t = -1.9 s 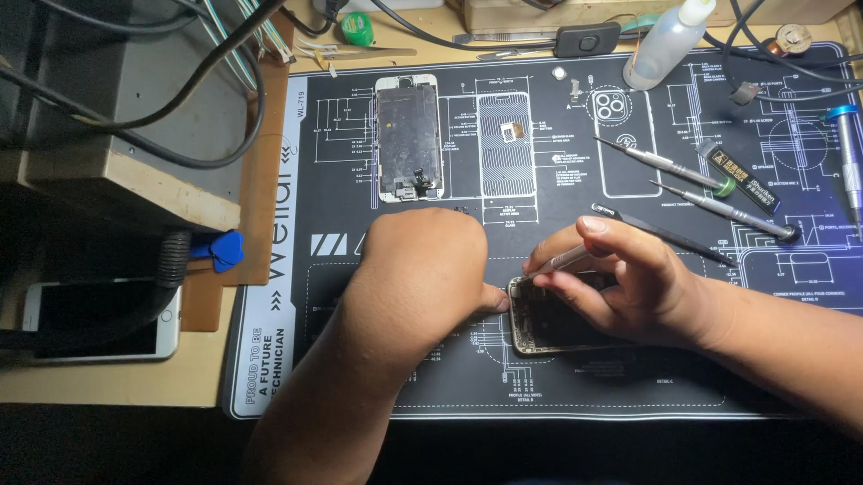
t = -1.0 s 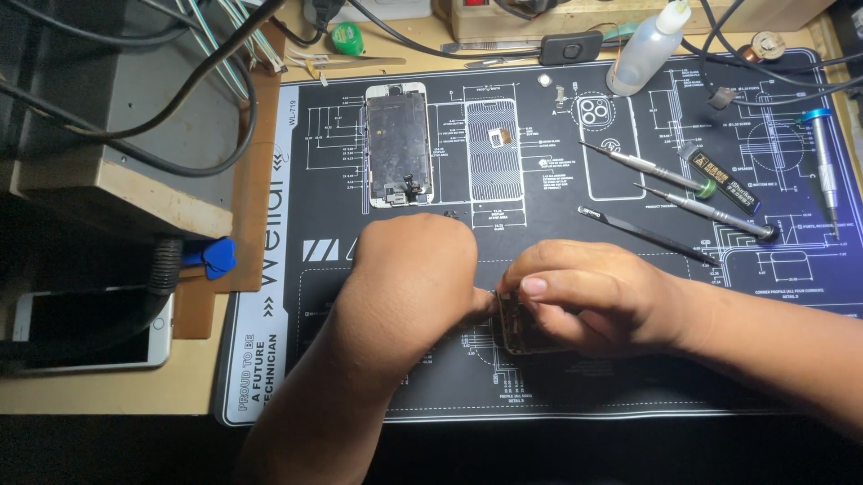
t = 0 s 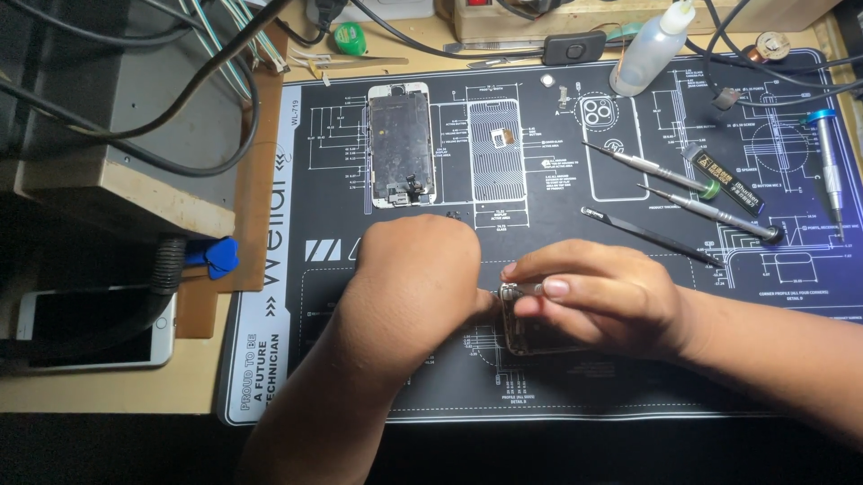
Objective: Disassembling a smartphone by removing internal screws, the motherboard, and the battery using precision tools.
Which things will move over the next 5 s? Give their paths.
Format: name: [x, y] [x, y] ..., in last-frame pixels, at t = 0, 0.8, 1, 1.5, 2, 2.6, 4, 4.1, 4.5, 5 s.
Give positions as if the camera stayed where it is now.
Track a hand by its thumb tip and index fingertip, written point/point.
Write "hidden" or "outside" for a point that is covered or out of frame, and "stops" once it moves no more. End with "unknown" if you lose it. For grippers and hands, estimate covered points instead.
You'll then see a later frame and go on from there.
silver precision screwdriver with red cap: [531, 290] [541, 276] [543, 275] [608, 220] [603, 157] [598, 184] [614, 190] stops
left hand: [498, 289]/[444, 280] [502, 288]/[443, 282] [503, 287]/[442, 281] [506, 306]/[455, 279] [478, 299]/[458, 278] [477, 299]/[461, 279] [491, 267]/[500, 282] [495, 274]/[501, 286] [489, 274]/[502, 296] [495, 263]/[492, 252]
right hand: [531, 304]/[538, 281] [538, 289]/[556, 256] [529, 290]/[551, 251] [585, 245]/[723, 137] [579, 171]/[582, 154] [568, 186]/[561, 181] [577, 192]/[561, 179] stops

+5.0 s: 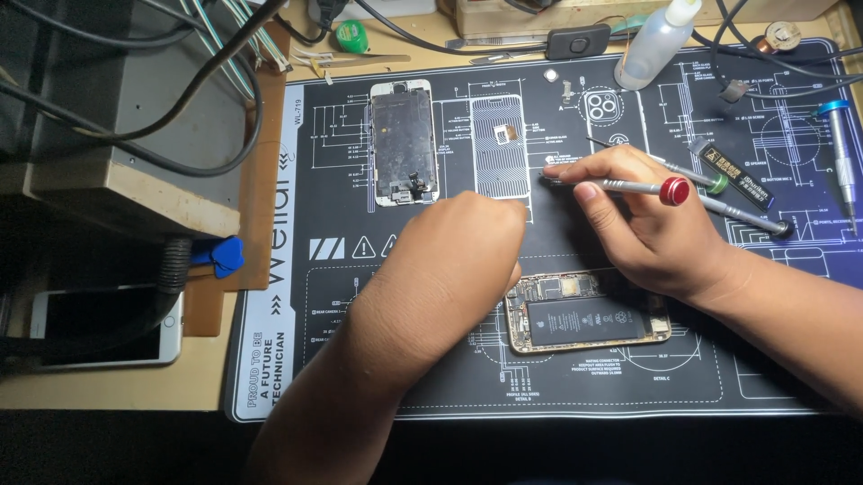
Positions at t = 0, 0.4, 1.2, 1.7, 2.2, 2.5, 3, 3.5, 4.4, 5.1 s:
silver precision screwdriver with red cap: [620, 186] [648, 175] [668, 170] [667, 203] [666, 203] [617, 299] [562, 300] [561, 288] [546, 273] [543, 279]
opened phone body with battery: [588, 310] [588, 310] [588, 310] [588, 310] [589, 308] [579, 311] [579, 320] stops
left hand: [497, 259]/[495, 248] [515, 171]/[511, 173] [519, 189]/[514, 187] [489, 285]/[491, 285] [481, 263]/[494, 281] [500, 284]/[488, 284] [505, 282]/[486, 287] [511, 287]/[490, 289] [506, 277]/[479, 281] [496, 270]/[478, 282]
right hand: [580, 188]/[564, 177] [609, 172]/[585, 160] [621, 164]/[599, 158] [612, 191]/[592, 180] [608, 195]/[586, 184] [598, 281]/[578, 268] [557, 303]/[536, 294] [558, 294]/[525, 290] [531, 291]/[531, 285] [532, 290]/[533, 284]

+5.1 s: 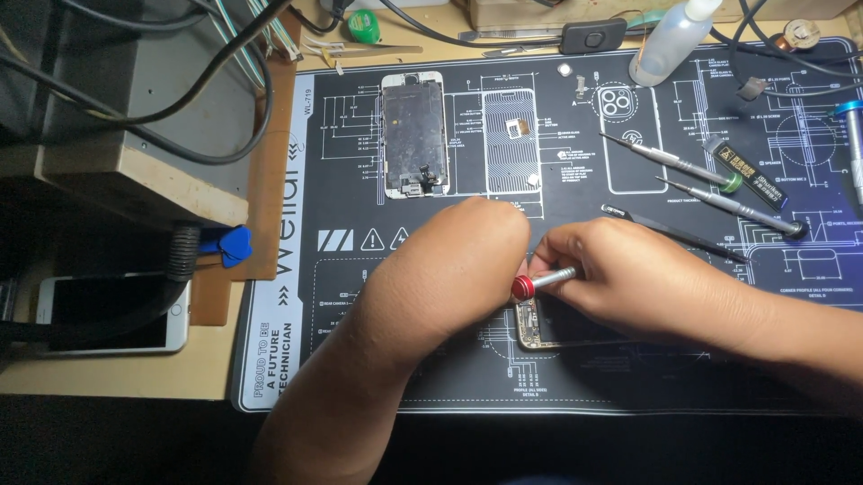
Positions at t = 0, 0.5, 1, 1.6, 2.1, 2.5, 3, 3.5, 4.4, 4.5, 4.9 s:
silver precision screwdriver with red cap: [553, 278] [560, 259] [569, 248] [564, 259] [556, 261] [550, 268] [549, 271] stops
left hand: [506, 267]/[488, 279] [526, 279]/[493, 277] [510, 273]/[506, 291] [513, 279]/[516, 283] [522, 282]/[495, 274] [498, 278]/[497, 286] [494, 275]/[501, 286] [494, 278]/[491, 289] [492, 271]/[495, 289] [496, 272]/[496, 288] [500, 276]/[507, 287]
right hand: [542, 288]/[543, 282] [545, 276]/[553, 279] [557, 290]/[557, 282] [550, 295]/[552, 289] [537, 288]/[564, 290] [538, 291]/[547, 293] stops

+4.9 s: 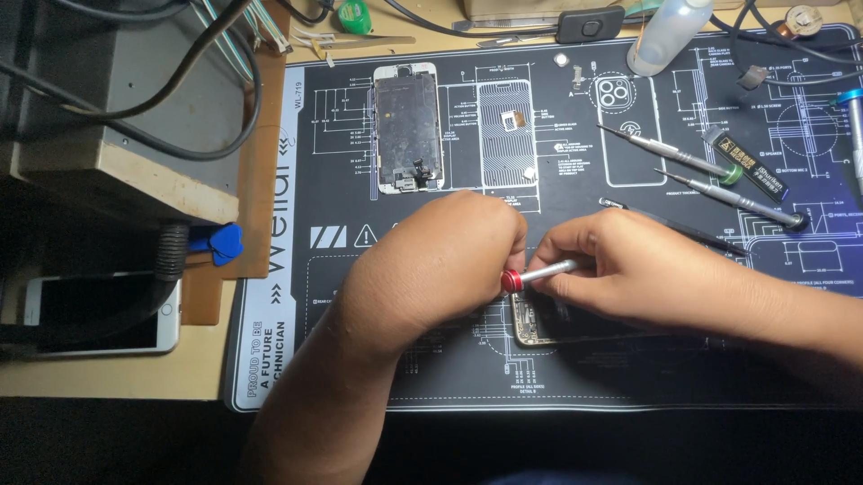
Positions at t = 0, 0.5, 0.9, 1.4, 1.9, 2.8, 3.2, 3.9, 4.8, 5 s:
silver precision screwdriver with red cap: [549, 272] [567, 241] [573, 228] [576, 227] [588, 224] [644, 288] [588, 339] [554, 333] [581, 283] [603, 235]
opened phone body with battery: [583, 318] [595, 307] [594, 302] [599, 302] [607, 298] [598, 298] [584, 308] [573, 314] [582, 303] [582, 303]
left hand: [495, 272]/[503, 284] [556, 292]/[497, 262] [536, 282]/[494, 272] [517, 273]/[497, 281] [518, 290]/[507, 288] [520, 286]/[514, 277] [524, 256]/[504, 274] [524, 256]/[493, 271] [509, 217]/[483, 236] [472, 210]/[469, 229]
right hand: [549, 286]/[537, 289] [548, 261]/[556, 282] [551, 257]/[559, 278] [555, 258]/[552, 273] [564, 255]/[557, 269] [641, 307]/[597, 265] [558, 293]/[527, 287] [547, 286]/[524, 284] [553, 251]/[546, 243] [557, 216]/[555, 205]

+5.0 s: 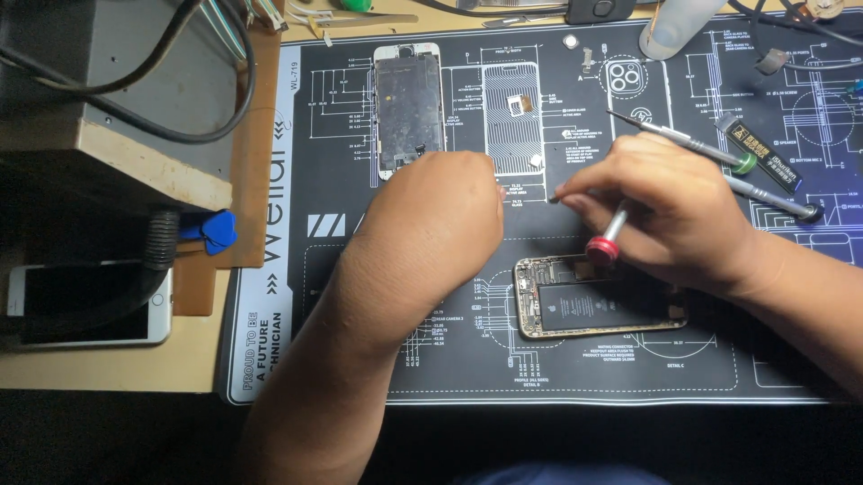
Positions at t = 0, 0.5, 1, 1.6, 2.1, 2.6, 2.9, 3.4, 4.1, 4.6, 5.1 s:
silver precision screwdriver with red cap: [615, 225] [607, 160] [614, 157] [763, 117] [674, 211] [600, 282] [586, 278] [579, 275] [544, 303] [556, 294] [557, 280]
small black camera module: [554, 199] [559, 147] [569, 156] stops
left hand: [476, 198]/[473, 218] [458, 216]/[473, 231] [453, 224]/[471, 242] [465, 258]/[478, 268] [511, 242]/[490, 261] [506, 252]/[487, 262] [507, 253]/[484, 265] [504, 250]/[483, 260] [507, 239]/[481, 261] stops
right hand: [566, 205]/[564, 193] [576, 145]/[576, 145] [588, 147]/[588, 150] [840, 89]/[746, 108] [634, 235]/[732, 170] [581, 297]/[643, 274] [573, 295]/[617, 265] [569, 295]/[610, 258] [564, 330]/[545, 313] [563, 311]/[528, 275] [551, 297]/[579, 265]

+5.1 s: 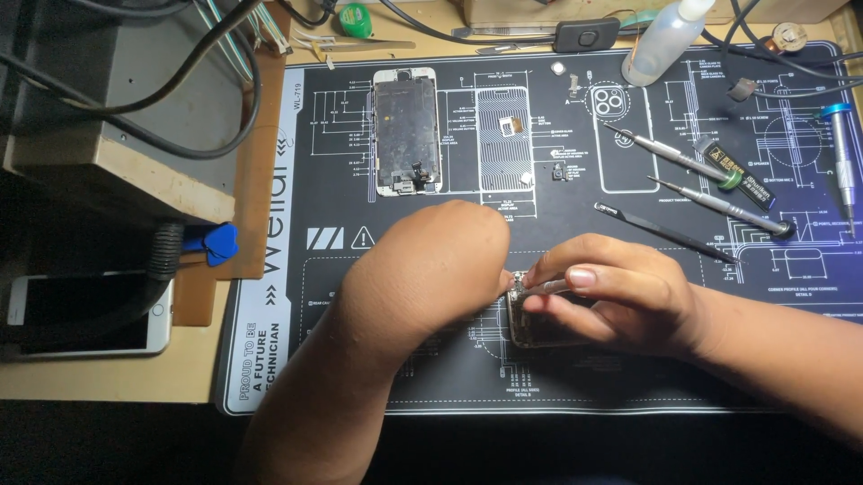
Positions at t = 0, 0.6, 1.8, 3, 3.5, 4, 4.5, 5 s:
silver precision screwdriver with red cap: [546, 287] [557, 278] [634, 152] [601, 212] [628, 240] [664, 206] [744, 182] [679, 244]
left hand: [501, 244]/[474, 272] [502, 246]/[473, 274] [507, 278]/[479, 270] [508, 279]/[478, 272] [510, 281]/[483, 265] [509, 277]/[480, 269] [506, 270]/[495, 267] [516, 256]/[495, 267]
right hand: [541, 304]/[566, 272] [554, 298]/[584, 255] [608, 172]/[631, 119] [573, 211]/[565, 196] [579, 220]/[568, 210] [613, 197]/[590, 181] [661, 205]/[664, 176] [643, 271]/[740, 236]

